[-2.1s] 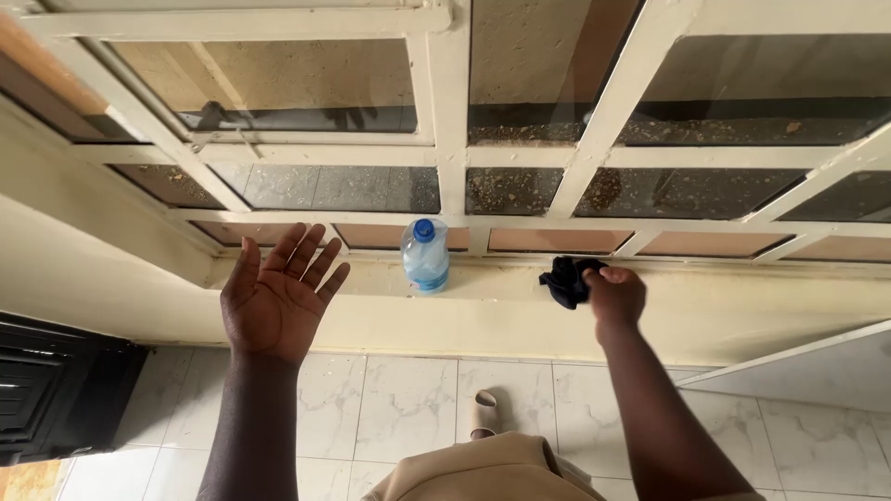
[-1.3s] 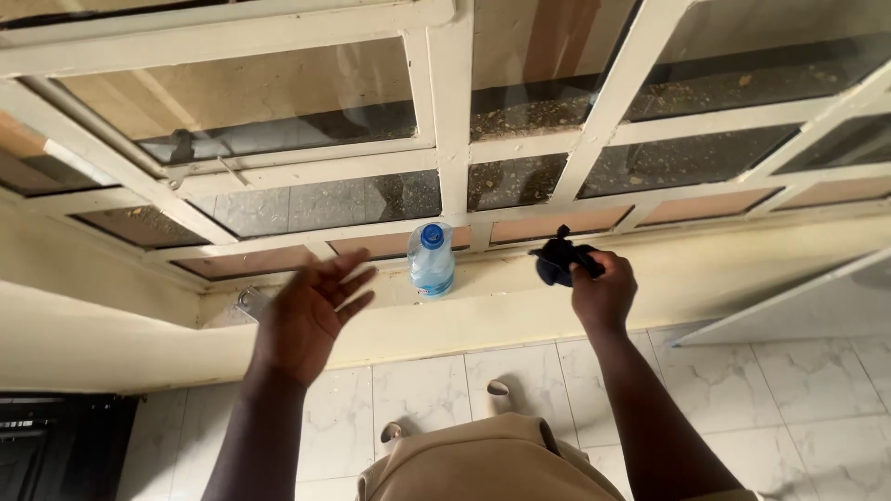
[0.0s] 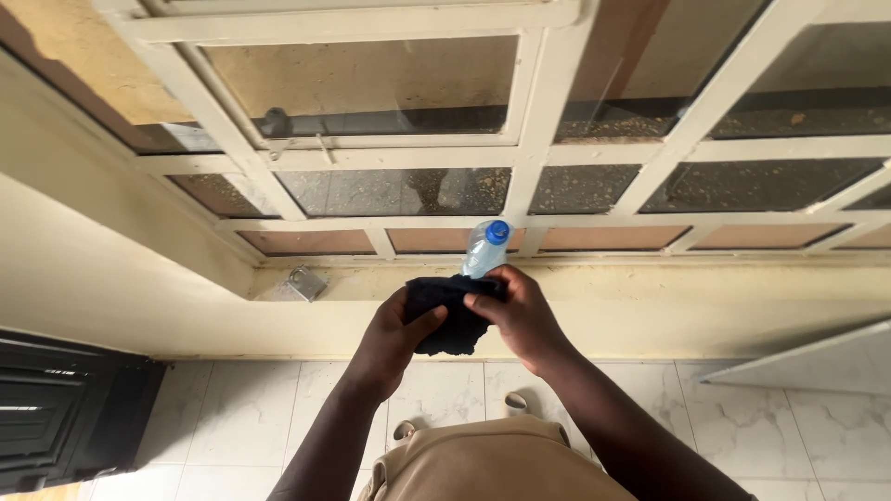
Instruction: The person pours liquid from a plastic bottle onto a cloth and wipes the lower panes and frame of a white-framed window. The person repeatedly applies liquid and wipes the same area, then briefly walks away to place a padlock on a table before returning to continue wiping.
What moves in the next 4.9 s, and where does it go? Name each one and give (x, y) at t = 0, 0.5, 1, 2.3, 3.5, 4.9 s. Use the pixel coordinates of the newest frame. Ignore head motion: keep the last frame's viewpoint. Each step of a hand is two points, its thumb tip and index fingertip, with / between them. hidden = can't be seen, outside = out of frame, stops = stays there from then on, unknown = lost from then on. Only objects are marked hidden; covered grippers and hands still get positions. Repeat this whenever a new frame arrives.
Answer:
black cloth: (450, 313) (438, 323) (382, 303) (351, 294) (387, 279) (408, 277)
plastic bottle with blue cap: (484, 252) (484, 252) (491, 259) (507, 259) (515, 218) (509, 207)
left hand: (450, 305)/(442, 302) (433, 303)/(431, 307) (369, 286)/(371, 293) (332, 281)/(337, 286) (367, 264)/(375, 271) (376, 253)/(395, 263)
right hand: (465, 302)/(476, 289) (466, 292)/(464, 294) (485, 273)/(520, 260) (487, 267)/(498, 244) (490, 242)/(466, 234) (483, 243)/(469, 229)

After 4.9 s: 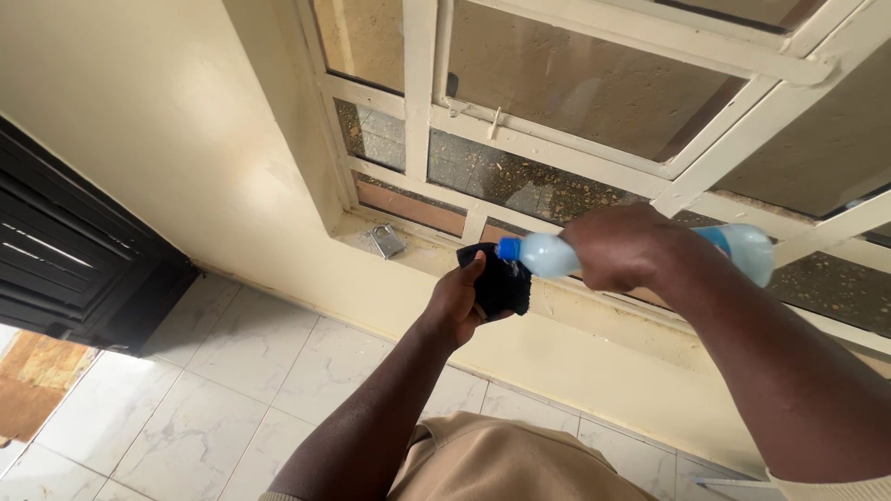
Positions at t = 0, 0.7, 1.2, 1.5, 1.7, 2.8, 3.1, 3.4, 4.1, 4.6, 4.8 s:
black cloth: (500, 283) (501, 279) (505, 268) (503, 269) (496, 267) (458, 263) (427, 264) (402, 265) stops
plastic bottle with blue cap: (643, 255) (633, 256) (596, 321) (645, 329) (702, 339) (598, 343) (588, 332) (554, 353) (512, 391) (522, 362) (523, 355)
left hand: (481, 250)/(490, 265) (481, 246)/(491, 263) (486, 234)/(495, 253) (485, 232)/(493, 256) (475, 234)/(486, 254) (432, 241)/(454, 246) (399, 243)/(419, 245) (374, 241)/(401, 246) stops
right hand: (601, 278)/(585, 260) (591, 283)/(585, 257) (564, 306)/(571, 273) (626, 302)/(653, 271) (740, 308)/(719, 282) (577, 314)/(584, 293) (580, 299)/(590, 280) (550, 312)/(551, 298) (543, 363)/(531, 337) (525, 329)/(524, 326) (522, 323)/(524, 319)

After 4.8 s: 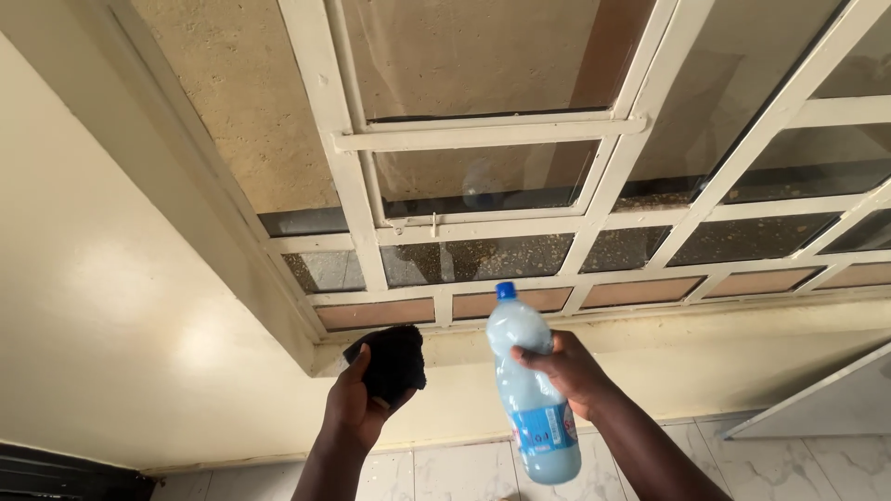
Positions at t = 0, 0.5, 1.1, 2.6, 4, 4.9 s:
black cloth: (391, 362) (394, 370) (400, 368) (295, 403) (449, 338) (498, 312)
plastic bottle with blue cap: (530, 385) (543, 375) (528, 389) (395, 378) (566, 373) (645, 356)
left hand: (360, 350)/(382, 346) (362, 361)/(382, 358) (368, 360)/(388, 358) (256, 394)/(282, 394) (422, 321)/(437, 321) (476, 287)/(482, 304)
right hand: (517, 359)/(515, 356) (533, 348)/(532, 341) (513, 361)/(510, 355) (378, 344)/(385, 337) (553, 336)/(553, 330) (631, 316)/(633, 311)

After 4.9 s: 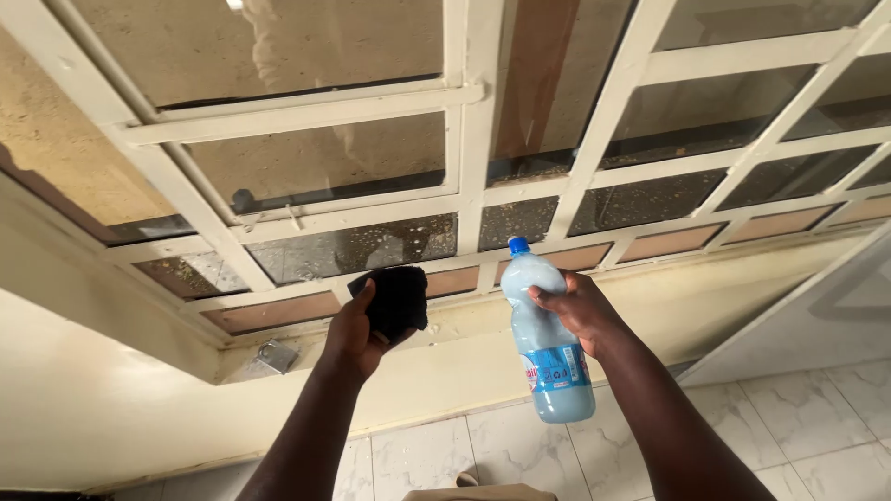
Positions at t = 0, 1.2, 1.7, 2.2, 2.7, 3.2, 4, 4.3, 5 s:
black cloth: (395, 301) (401, 278) (383, 277) (424, 271) (477, 277) (492, 283) (481, 299) (478, 308) (495, 317)
plastic bottle with blue cap: (546, 333) (529, 344) (521, 345) (589, 327) (635, 312) (679, 289) (673, 279) (700, 270) (689, 253)
left hand: (368, 277)/(381, 293) (376, 251)/(389, 266) (358, 250)/(373, 264) (396, 247)/(408, 261) (454, 252)/(463, 267) (468, 257)/(477, 272) (458, 277)/(466, 293) (453, 287)/(461, 302) (473, 292)/(478, 310)
right hand: (531, 293)/(536, 287) (529, 303)/(528, 307) (519, 308)/(523, 306) (574, 289)/(578, 284) (609, 278)/(612, 279) (654, 257)/(653, 258) (662, 289)/(669, 268) (694, 269)/(711, 256) (658, 298)/(689, 290)

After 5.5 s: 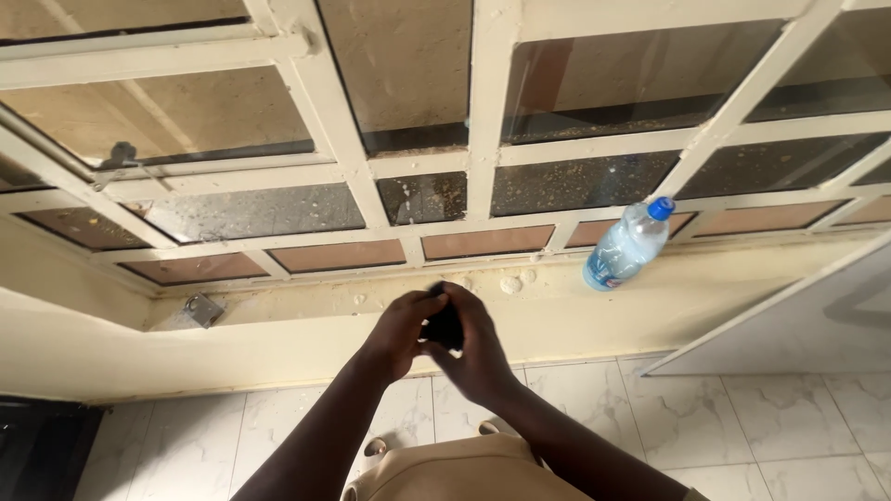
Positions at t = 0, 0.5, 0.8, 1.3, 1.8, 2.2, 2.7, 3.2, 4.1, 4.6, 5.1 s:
black cloth: (443, 323) (510, 282) (437, 298) (494, 274) (371, 298) (353, 291) (272, 340) (298, 338) (349, 338) (350, 336) (342, 329)
left hand: (445, 296)/(440, 299) (376, 306)/(385, 317) (337, 321)/(350, 333) (293, 320)/(309, 329) (228, 312)/(249, 319) (188, 320)/(212, 327) (207, 339)/(221, 326) (292, 318)/(301, 312) (338, 340)/(339, 318) (342, 305)/(346, 311) (346, 289)/(344, 297)
right hand: (421, 347)/(442, 284) (519, 298)/(521, 280) (449, 306)/(430, 300) (502, 284)/(499, 270) (380, 315)/(376, 292) (357, 304)/(346, 291) (296, 339)/(294, 323) (289, 334)/(295, 310) (348, 334)/(349, 315) (339, 337)/(355, 317) (332, 316)/(349, 299)

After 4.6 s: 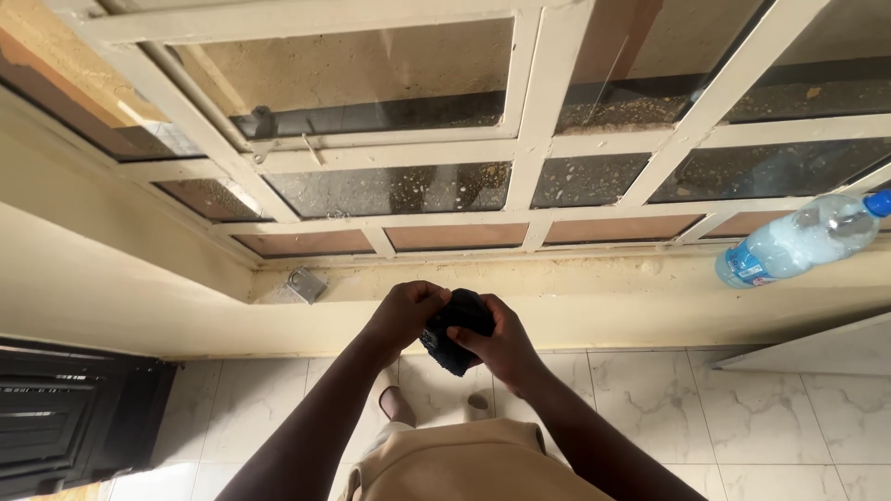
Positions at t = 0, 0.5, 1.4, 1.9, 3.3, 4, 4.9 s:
black cloth: (457, 330) (449, 322) (522, 266) (512, 267) (479, 269) (521, 269) (534, 269)
left hand: (448, 297)/(447, 301) (452, 281)/(445, 287) (381, 227)/(388, 224) (410, 224)/(422, 220) stops
right hand: (450, 331)/(462, 310) (445, 310)/(456, 291) (524, 257)/(544, 264) (519, 263)/(532, 264) (486, 262)/(499, 263) (515, 271)/(536, 263) (531, 268)/(554, 271)

